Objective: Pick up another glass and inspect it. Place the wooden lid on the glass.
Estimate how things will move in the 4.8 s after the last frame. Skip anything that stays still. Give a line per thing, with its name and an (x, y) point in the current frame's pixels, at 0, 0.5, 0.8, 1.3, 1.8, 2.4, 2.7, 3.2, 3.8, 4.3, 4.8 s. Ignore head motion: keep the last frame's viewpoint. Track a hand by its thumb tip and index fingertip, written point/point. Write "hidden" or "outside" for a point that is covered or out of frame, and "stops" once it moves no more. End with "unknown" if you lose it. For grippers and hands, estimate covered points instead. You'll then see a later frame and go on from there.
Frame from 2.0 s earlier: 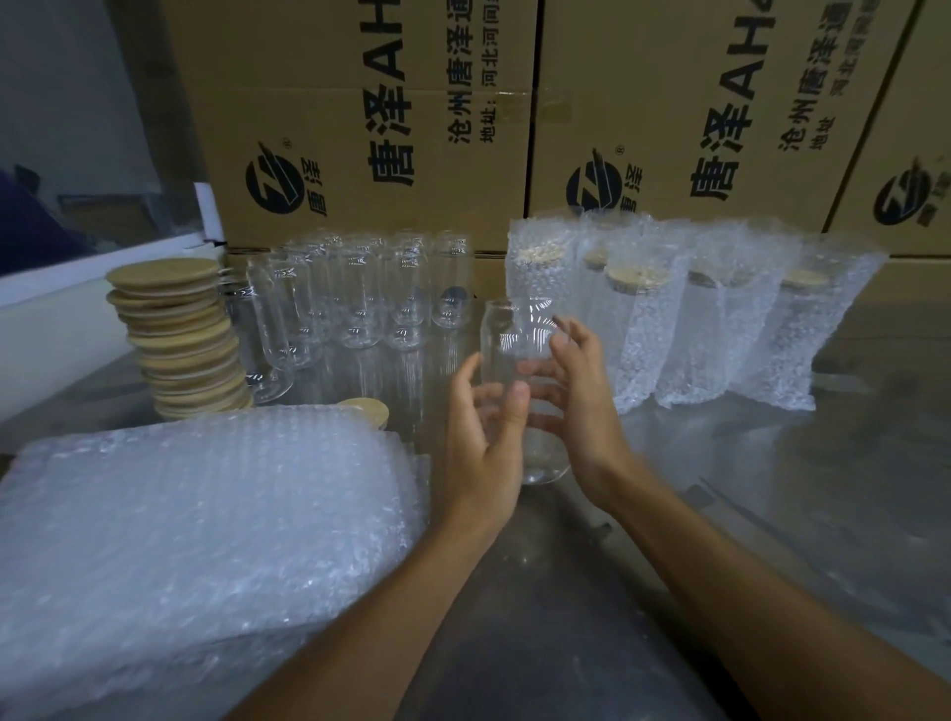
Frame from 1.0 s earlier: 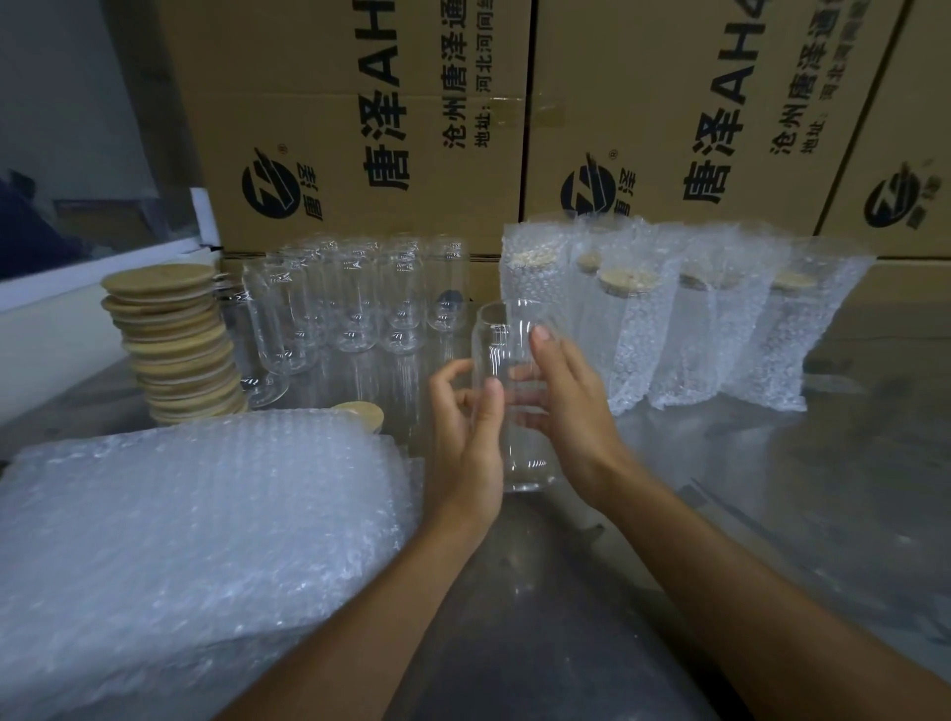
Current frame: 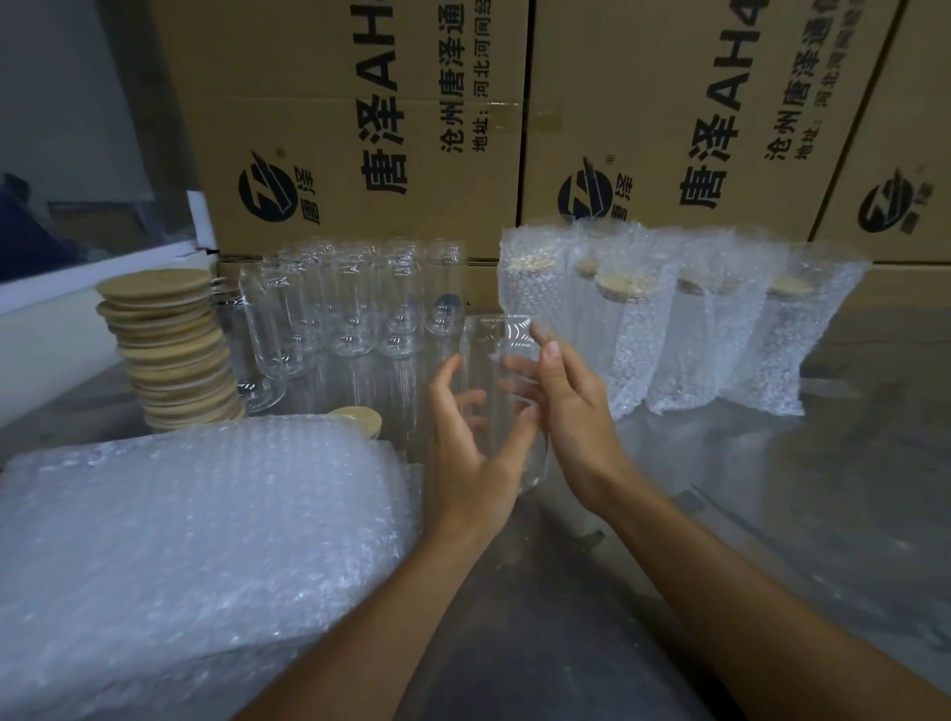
clear glass tumbler: (504, 401) (532, 392) (504, 392) (476, 385) (476, 385) (476, 385) (476, 385) (475, 386) (509, 397) (494, 412) (537, 409)
round wooden lid: (354, 422) (354, 422) (363, 420) (377, 417) (391, 414) (501, 369) (563, 345) (549, 408) (575, 380) (563, 385) hidden
left hand: (543, 409)/(466, 353) (529, 422)/(502, 346) (416, 398)/(391, 382) (395, 444)/(375, 444) (414, 428)/(379, 398) (517, 389)/(482, 322) (521, 407)/(460, 319) (516, 422)/(422, 346) (496, 458)/(472, 351) (503, 476)/(503, 353) (548, 460)/(528, 343)
right hand: (544, 343)/(528, 320) (513, 361)/(557, 312) (504, 364)/(552, 309) (520, 376)/(515, 361) (524, 371)/(518, 378) (519, 348)/(509, 360) (586, 341)/(557, 348) (544, 356)/(525, 370) (576, 330)/(554, 350) (576, 341)/(539, 348) (584, 319)/(560, 318)

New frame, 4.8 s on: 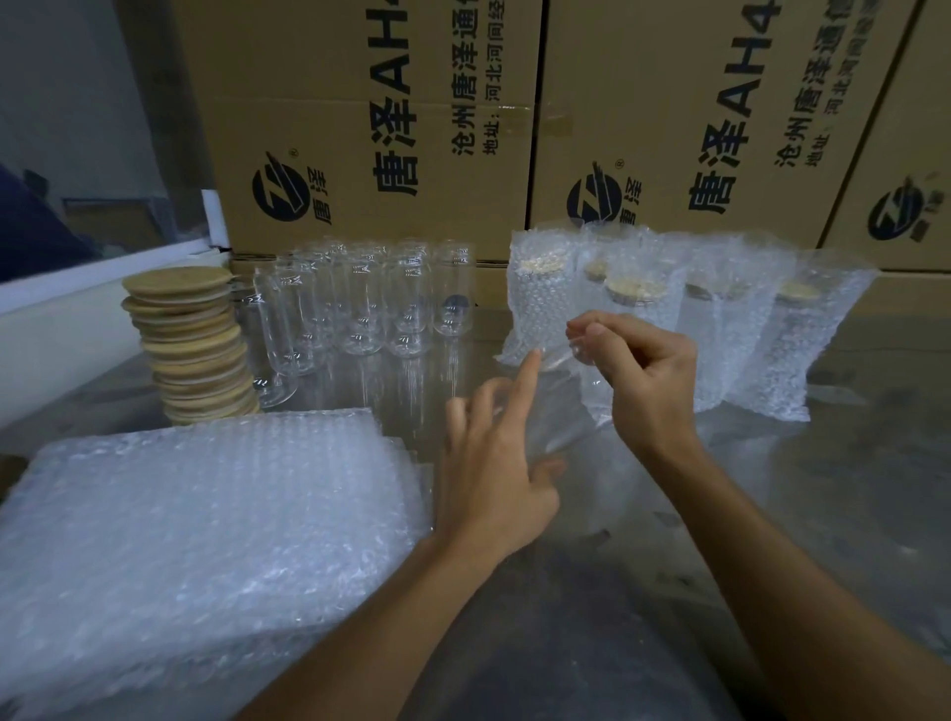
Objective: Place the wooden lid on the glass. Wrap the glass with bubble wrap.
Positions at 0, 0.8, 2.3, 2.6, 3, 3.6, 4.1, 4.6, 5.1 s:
clear glass tumbler: (547, 409) (549, 389) (578, 386) stops
bubble wrap bag: (199, 526) (199, 526) (210, 500) (336, 408) (390, 350) (416, 402) (418, 402) (436, 403) (429, 394)
left hand: (555, 460)/(539, 344) (564, 445)/(522, 331) (369, 392)/(365, 363) (444, 373)/(460, 357) (480, 412)/(480, 387) (466, 441)/(471, 447) (467, 431)/(464, 431) (475, 411)/(465, 423) (416, 401)/(434, 397)
right hand: (595, 321)/(571, 320) (562, 312)/(577, 277) (512, 359)/(518, 368) (458, 406)/(443, 402) (492, 433)/(473, 405) (472, 437)/(468, 438) (482, 445)/(477, 426) (464, 429)/(474, 436) (502, 374)/(534, 388)

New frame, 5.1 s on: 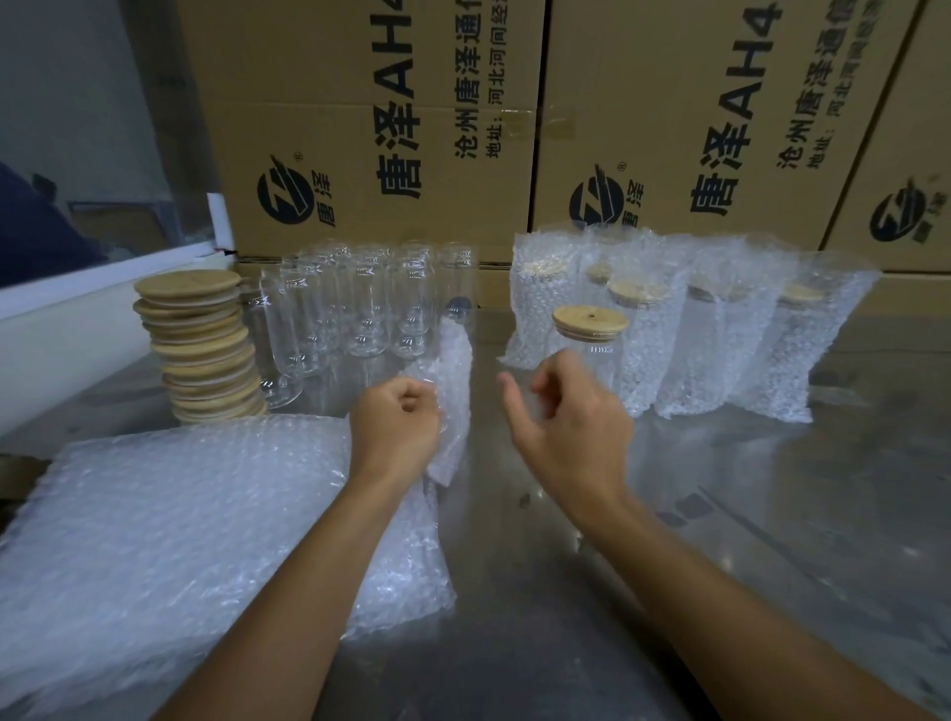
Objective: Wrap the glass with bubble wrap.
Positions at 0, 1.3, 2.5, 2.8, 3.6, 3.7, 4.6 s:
clear glass tumbler: (584, 379) (532, 368) (496, 416) (503, 408) (486, 373) (483, 369) (458, 403)
round wooden lid: (588, 320) (605, 331) (527, 429) (534, 422) (495, 376) (487, 371) (436, 324)
bubble wrap bag: (434, 395) (423, 399) (434, 394) (448, 386) (491, 366) (488, 365) (457, 392)
left hand: (420, 402)/(439, 398) (486, 432)/(451, 377) (476, 448)/(473, 356) (475, 441)/(501, 346) (467, 354)/(455, 310) (459, 357)/(451, 310) (486, 351)/(424, 302)
right hand: (505, 376)/(537, 390) (490, 387)/(494, 371) (492, 437)/(489, 378) (492, 431)/(495, 397) (547, 342)/(541, 317) (550, 341)/(539, 310) (458, 439)/(480, 360)

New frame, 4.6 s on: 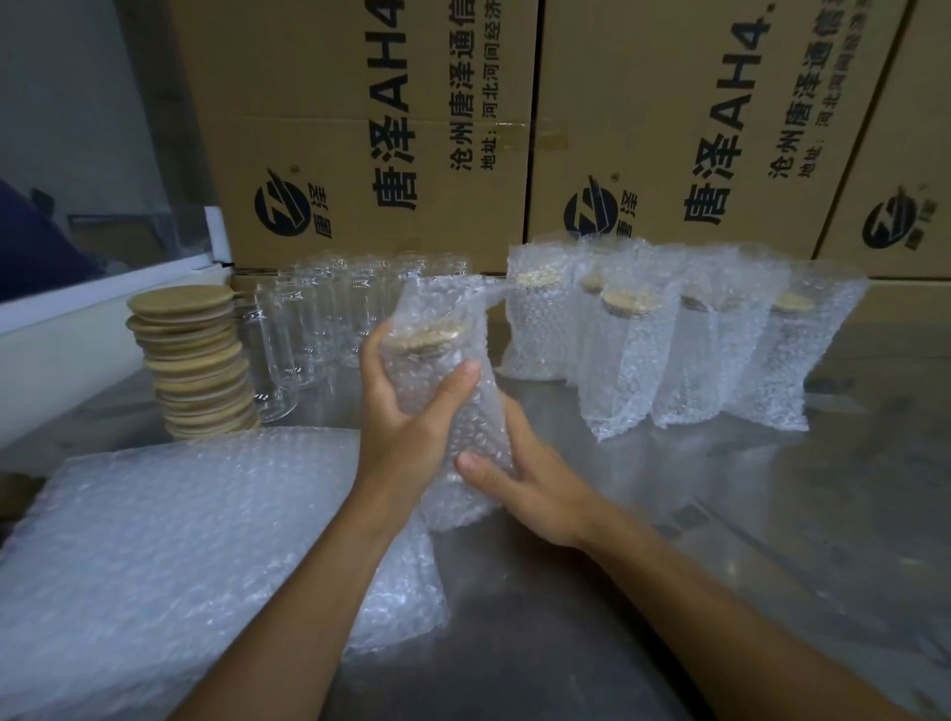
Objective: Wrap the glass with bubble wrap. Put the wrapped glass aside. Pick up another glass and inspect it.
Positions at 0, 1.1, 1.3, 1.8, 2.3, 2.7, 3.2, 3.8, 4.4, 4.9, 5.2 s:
clear glass tumbler: (450, 416) (462, 430) (461, 427) (455, 391) (539, 327) (545, 335) (559, 345) stops
round wooden lid: (428, 337) (445, 348) (444, 346) (443, 319) (544, 267) (548, 280) (564, 294) stops
bubble wrap bag: (450, 404) (462, 418) (461, 412) (456, 379) (542, 315) (547, 324) (557, 335) stops
clear glass tumbler: (409, 313) (409, 313) (409, 313) (409, 313) (409, 313) (409, 313) (409, 313) (409, 313) (406, 315) (426, 354) (475, 380)
left hand: (478, 364)/(416, 316) (482, 356)/(430, 315) (469, 350)/(427, 323) (504, 383)/(423, 332) (572, 317)/(501, 266) (581, 327)/(521, 287) (541, 375)/(515, 345) (392, 433)/(376, 434) (390, 430)/(374, 433) (378, 395)/(372, 402) (439, 417)/(452, 347)
right hand: (450, 452)/(474, 372) (469, 405)/(507, 326) (434, 505)/(464, 391) (468, 490)/(489, 412) (503, 450)/(525, 436) (504, 446)/(526, 439) (504, 449)/(526, 438) (431, 386)/(441, 369) (407, 304)/(405, 287) (424, 348)/(431, 345) (476, 386)/(485, 389)

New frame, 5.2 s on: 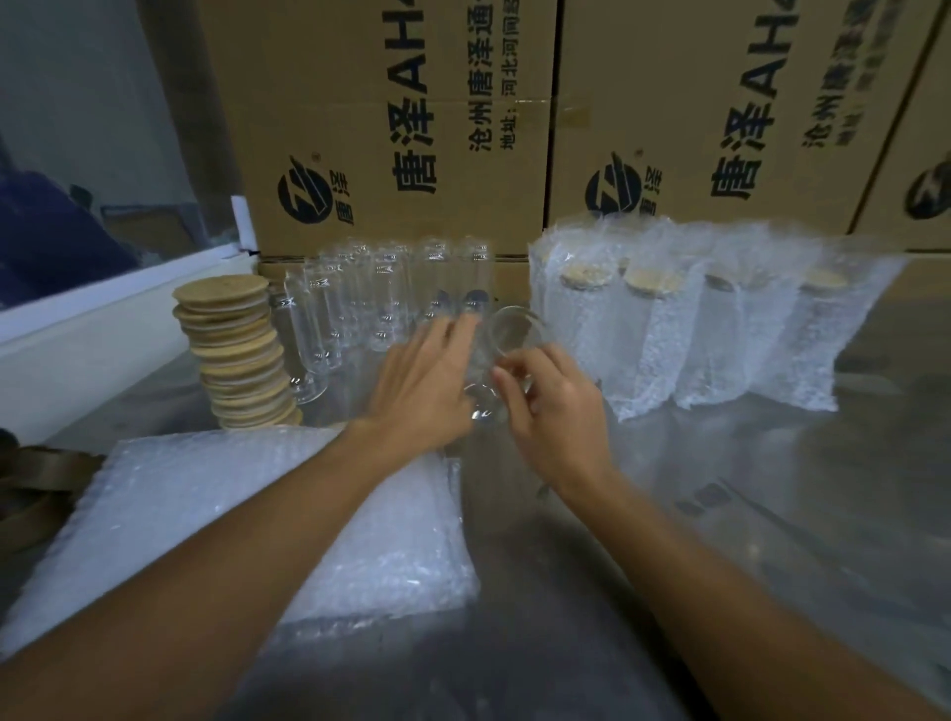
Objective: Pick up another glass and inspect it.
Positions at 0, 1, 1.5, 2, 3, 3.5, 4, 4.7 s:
clear glass tumbler: (499, 363) (515, 404) (512, 389) (518, 404) (509, 396) (485, 369) (478, 373) (501, 378)
left hand: (464, 399)/(476, 330) (496, 440)/(514, 354) (538, 434)/(502, 337) (524, 445)/(507, 347) (508, 434)/(497, 339) (497, 337)/(426, 295) (450, 331)/(429, 327) (459, 329)/(464, 359)
right hand: (500, 368)/(509, 371) (550, 367)/(556, 393) (505, 389)/(525, 353) (504, 388)/(522, 371) (493, 401)/(513, 364) (492, 395)/(503, 343) (530, 363)/(511, 341) (505, 368)/(522, 348)

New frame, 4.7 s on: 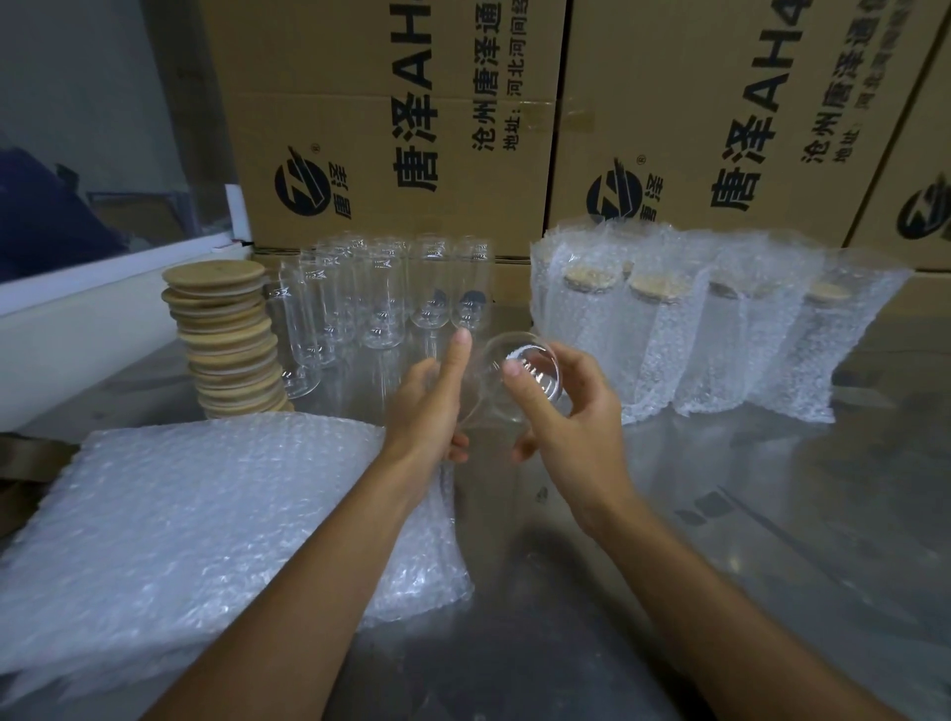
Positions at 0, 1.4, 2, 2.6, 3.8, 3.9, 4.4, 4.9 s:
clear glass tumbler: (502, 378) (488, 378) (496, 357) (523, 382) (530, 391) (528, 393) (528, 387) (517, 385)
left hand: (464, 325)/(464, 358) (524, 362)/(423, 307) (517, 353)/(452, 317) (524, 372)/(506, 342) (520, 369)/(512, 340) (519, 368)/(515, 336) (538, 364)/(499, 301) (514, 332)/(485, 280)
right hand: (511, 365)/(526, 348) (538, 373)/(537, 358) (484, 418)/(520, 368) (544, 338)/(567, 285) (544, 340)/(554, 295) (552, 330)/(526, 317) (549, 341)/(575, 289) (578, 337)/(533, 323)

